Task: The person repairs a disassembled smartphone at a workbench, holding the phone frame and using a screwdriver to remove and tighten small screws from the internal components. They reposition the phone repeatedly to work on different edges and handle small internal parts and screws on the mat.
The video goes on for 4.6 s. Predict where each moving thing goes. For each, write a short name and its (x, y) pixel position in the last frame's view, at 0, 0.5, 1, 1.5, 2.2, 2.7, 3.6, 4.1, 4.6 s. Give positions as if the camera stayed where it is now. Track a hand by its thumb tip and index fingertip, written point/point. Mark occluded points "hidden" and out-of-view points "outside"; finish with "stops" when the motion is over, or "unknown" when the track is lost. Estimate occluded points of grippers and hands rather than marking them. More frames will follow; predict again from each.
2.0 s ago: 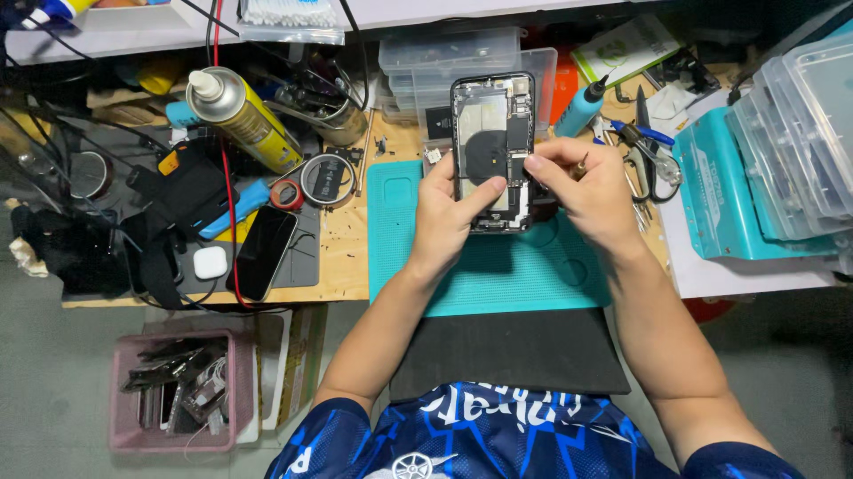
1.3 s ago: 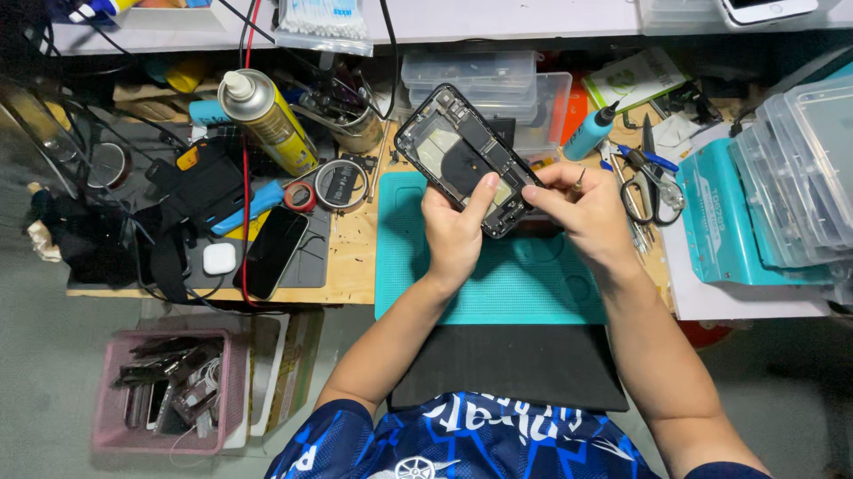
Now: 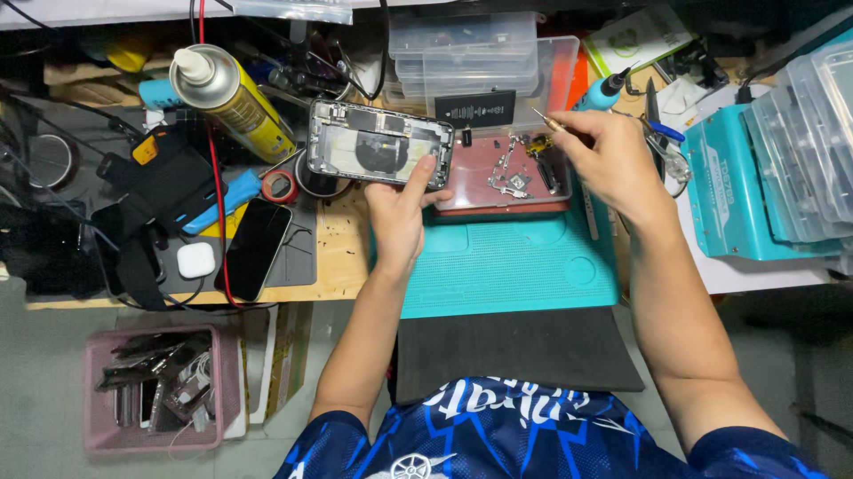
open smartphone frame: (380, 146) (389, 135) (388, 144) (424, 139) (441, 138) (461, 148) (446, 140) (460, 147) (437, 136)
brass precision screwdriver: (560, 128) (511, 151) (537, 135) (618, 89) (537, 158) (524, 147) (526, 142) (494, 165) (610, 77)
thin flex cable with metal brackets: (503, 164) (503, 164) (510, 158) (561, 114) (508, 169) (509, 179) (509, 197) (527, 160) (543, 127)
left hand: (429, 159)/(430, 150) (431, 149)/(438, 145) (430, 158)/(434, 151) (462, 147)/(470, 141) (486, 152)/(491, 144) (500, 170)/(503, 166) (494, 170)/(497, 159) (504, 185)/(505, 165) (471, 154)/(484, 144)
right hand: (556, 135)/(553, 113) (506, 161)/(495, 145) (526, 148)/(533, 132) (582, 101)/(589, 89) (510, 157)/(510, 128) (503, 156)/(510, 132) (507, 158)/(503, 138) (491, 179)/(488, 162) (570, 86)/(571, 83)

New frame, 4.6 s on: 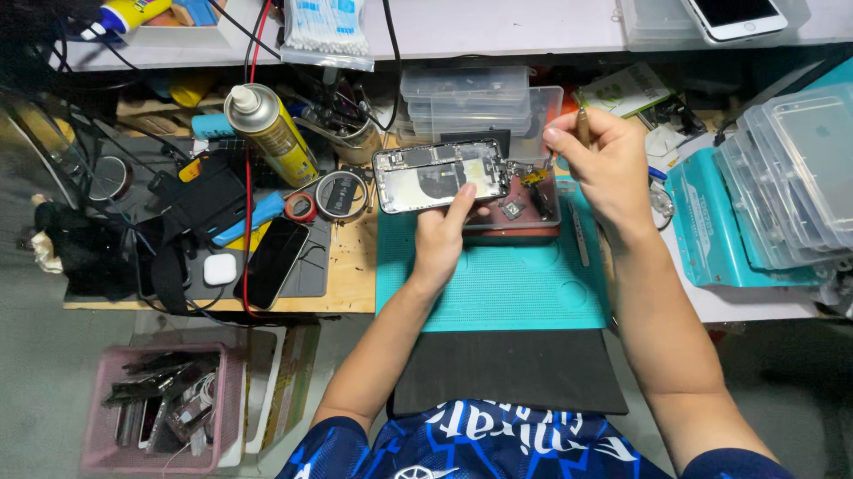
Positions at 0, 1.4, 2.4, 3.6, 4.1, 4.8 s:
open smartphone frame: (439, 174) (491, 165) (506, 186) (493, 189) (482, 204) (482, 205)
brass precision screwdriver: (582, 128) (586, 140) (521, 201) (526, 205) (529, 202) (552, 175)
thin flex cable with metal brackets: (528, 166) (554, 105) hidden hidden (519, 144) (535, 156)
left hand: (468, 189)/(479, 182) (445, 190)/(476, 155) (492, 202)/(485, 155) (464, 182)/(473, 154) (463, 187)/(457, 146) (477, 193)/(463, 148)
right hand: (550, 134)/(551, 133) (549, 146)/(553, 137) (497, 187)/(493, 172) (498, 199)/(499, 186) (503, 198)/(509, 184) (525, 189)/(523, 186)

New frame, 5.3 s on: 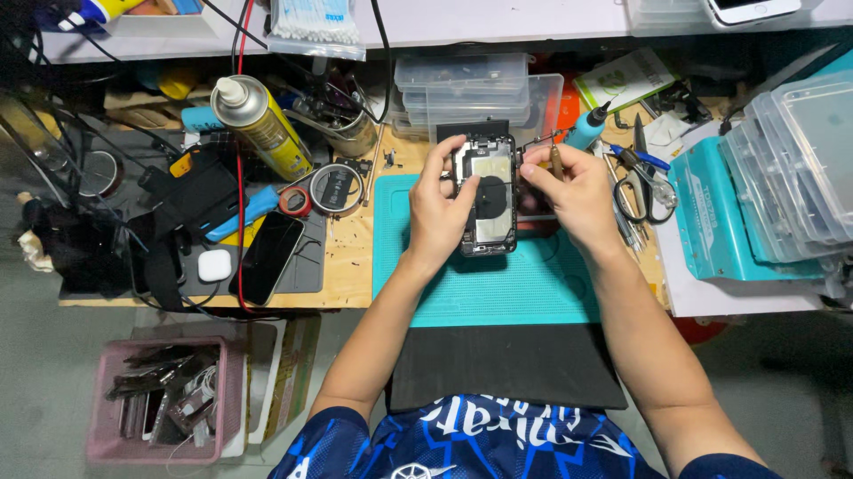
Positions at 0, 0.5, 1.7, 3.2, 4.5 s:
brass precision screwdriver: (556, 160) (535, 180) (511, 196) (524, 191) (531, 187)
thin flex cable with metal brackets: (537, 141) (513, 162) hidden (495, 176) (506, 171)
left hand: (475, 180)/(462, 138) (486, 168)/(458, 136) (464, 147)/(462, 142) (478, 167)/(468, 146) (489, 171)/(486, 153)
right hand: (526, 169)/(527, 167) (510, 182)/(513, 180) (499, 191)/(497, 180) (501, 191)/(503, 185) (506, 193)/(515, 197)

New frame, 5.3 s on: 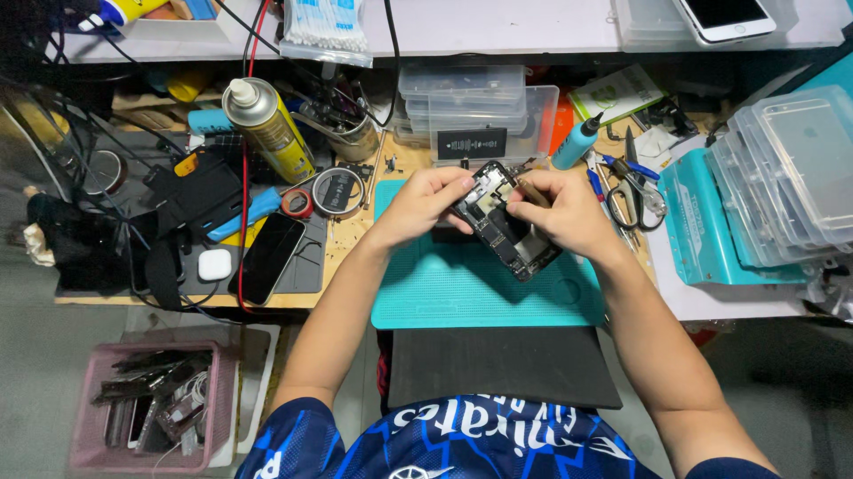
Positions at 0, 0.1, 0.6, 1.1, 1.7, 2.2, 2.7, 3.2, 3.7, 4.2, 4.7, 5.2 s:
open smartphone frame: (508, 220) (507, 210) (518, 159) (507, 146) (506, 147) (512, 158) (510, 158) (505, 157) (512, 152) (516, 150) (517, 154) (522, 160)
brass precision screwdriver: (532, 193) (537, 178) (530, 199) (549, 192) (540, 197) (538, 194) (537, 191) (535, 190) (525, 201) (522, 216) (510, 230) (502, 239)
thin flex cable with metal brackets: (524, 166) (532, 151) (489, 206) (498, 202) (494, 201) (490, 198) (494, 197) (494, 190) (493, 196) (492, 185) (480, 172) (482, 169)
left hand: (470, 180)/(490, 183) (461, 173)/(480, 178) (461, 172)/(468, 141) (458, 167)/(457, 127) (453, 167)/(456, 127) (458, 172)/(467, 132) (456, 171)/(462, 132) (456, 173)/(458, 130) (466, 173)/(463, 129) (468, 174)/(465, 129) (470, 178)/(468, 130) (474, 183)/(472, 135)
right hand: (511, 208)/(517, 206) (524, 186)/(530, 186) (511, 209)/(508, 207) (523, 211)/(520, 200) (517, 212)/(513, 201) (521, 202)/(510, 189) (518, 200)/(510, 186) (526, 196)/(515, 183) (516, 208)/(500, 191) (523, 215)/(501, 192) (512, 208)/(506, 189) (504, 207)/(495, 192)

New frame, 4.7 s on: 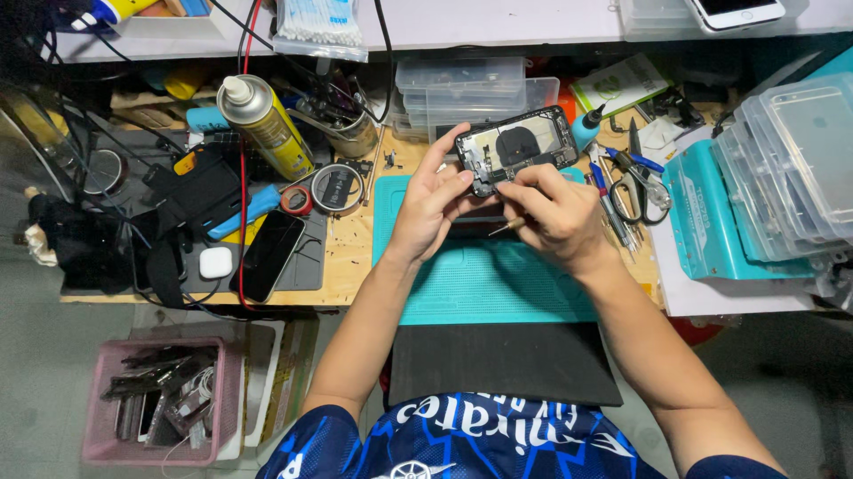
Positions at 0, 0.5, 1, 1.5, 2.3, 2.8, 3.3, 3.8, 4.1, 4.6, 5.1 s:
open smartphone frame: (516, 149) (521, 154) (519, 156) (516, 154) (521, 153) (512, 149) (466, 176) (503, 179) (497, 182) (472, 199) (478, 189)
brass precision screwdriver: (509, 226) (501, 236) (500, 235) (506, 230) (524, 218) (541, 198) (495, 222) (526, 221) (531, 219) (518, 207) (518, 212)
thin flex cable with metal brackets: (478, 168) (480, 165) (475, 167) (474, 168) (488, 171) (494, 191) (479, 220) (498, 222) (498, 218) (481, 201) (486, 200)
left hand: (468, 174)/(466, 125) (472, 180)/(470, 130) (466, 183)/(466, 134) (465, 179)/(465, 129) (476, 187)/(471, 132) (479, 180)/(467, 149) (465, 214)/(446, 167) (486, 218)/(484, 202) (483, 209)/(479, 202) (462, 196)/(463, 199) (476, 198)/(475, 201)
right hand: (511, 204)/(504, 185) (502, 204)/(493, 188) (511, 205)/(491, 186) (503, 198)/(497, 181) (514, 182)/(514, 173) (518, 183)/(520, 173) (492, 215)/(492, 204) (516, 215)/(518, 204) (518, 211)/(515, 198) (494, 208)/(494, 200) (501, 214)/(503, 206)

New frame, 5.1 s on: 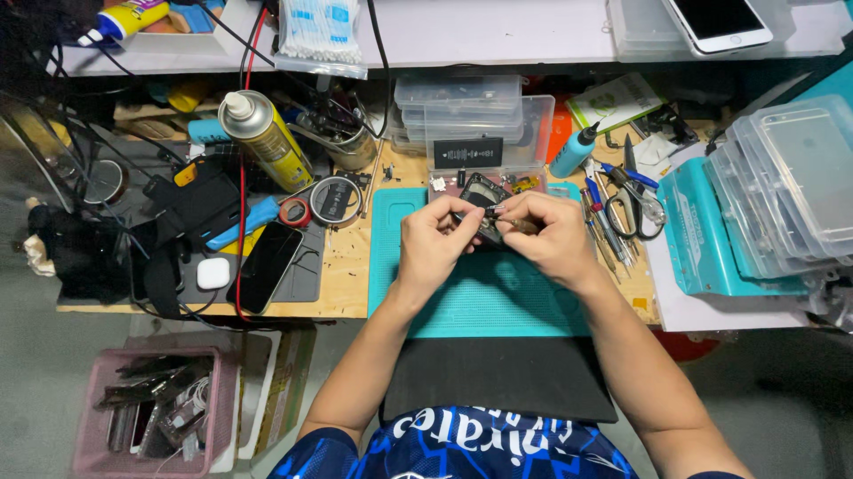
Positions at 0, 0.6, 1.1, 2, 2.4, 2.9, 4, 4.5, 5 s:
open smartphone frame: (482, 204) (487, 202) (500, 182) (498, 196) (497, 194) stops
brass precision screwdriver: (522, 226) (544, 189) (552, 163) (549, 182) (572, 164) (562, 170) (558, 171) (557, 170) (549, 169)
thin flex cable with metal brackets: (490, 214) (505, 184) (515, 167) (509, 180) (515, 177) (508, 175) stops
left hand: (481, 212)/(480, 215) (495, 197)/(496, 178) (503, 169)/(506, 167) (488, 178)/(493, 175) stops
right hand: (505, 228)/(507, 220) (516, 194)/(516, 185) (523, 179)/(524, 172) (539, 187)/(529, 176) (543, 179)/(540, 172) (528, 179)/(529, 176) (523, 181)/(527, 182) (527, 186)/(535, 185) (536, 189)/(539, 189)

